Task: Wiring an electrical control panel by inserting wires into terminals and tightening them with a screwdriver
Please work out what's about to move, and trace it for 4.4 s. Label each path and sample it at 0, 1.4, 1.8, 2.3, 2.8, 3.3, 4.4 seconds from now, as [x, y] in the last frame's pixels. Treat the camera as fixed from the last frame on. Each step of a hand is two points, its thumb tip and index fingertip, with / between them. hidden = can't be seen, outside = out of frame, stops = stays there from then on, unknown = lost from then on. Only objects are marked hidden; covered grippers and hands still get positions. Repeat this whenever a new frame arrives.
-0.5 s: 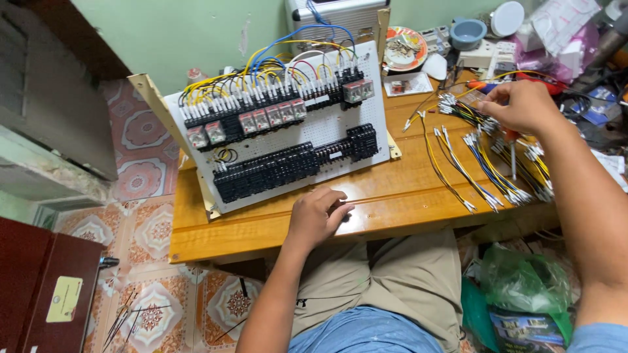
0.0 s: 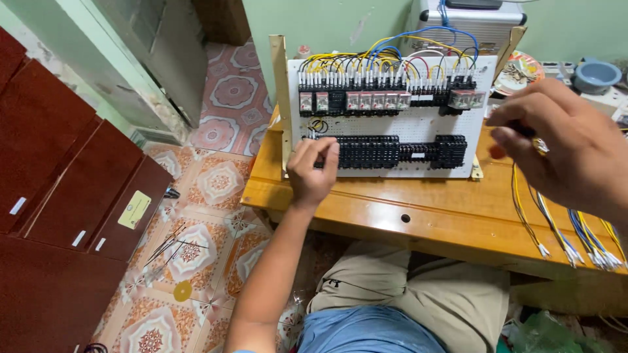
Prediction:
left hand: [335, 145]/[335, 143] [310, 144]/[306, 137] [311, 141]/[308, 135] [308, 142]/[307, 138] [306, 140]/[304, 140] [304, 143]/[304, 148] [319, 134]/[323, 124]
right hand: [503, 132]/[497, 121] [292, 135]/[281, 133] [280, 139]/[280, 137] [299, 126]/[290, 122] [300, 125]/[287, 116] [293, 131]/[286, 119] unknown

